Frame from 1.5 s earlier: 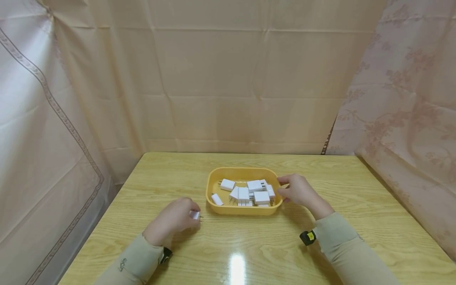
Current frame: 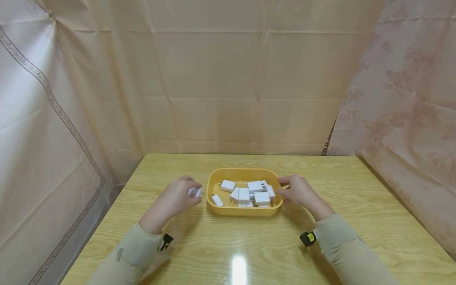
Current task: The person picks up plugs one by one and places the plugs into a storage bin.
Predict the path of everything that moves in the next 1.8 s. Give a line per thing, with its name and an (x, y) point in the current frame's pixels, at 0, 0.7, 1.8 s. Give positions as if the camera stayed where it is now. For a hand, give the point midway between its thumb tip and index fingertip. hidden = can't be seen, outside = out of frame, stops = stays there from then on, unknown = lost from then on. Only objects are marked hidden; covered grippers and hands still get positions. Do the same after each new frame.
small white plug adapter: (195, 192) (209, 184) (222, 182)
left hand: (203, 194) (215, 186) (227, 185)

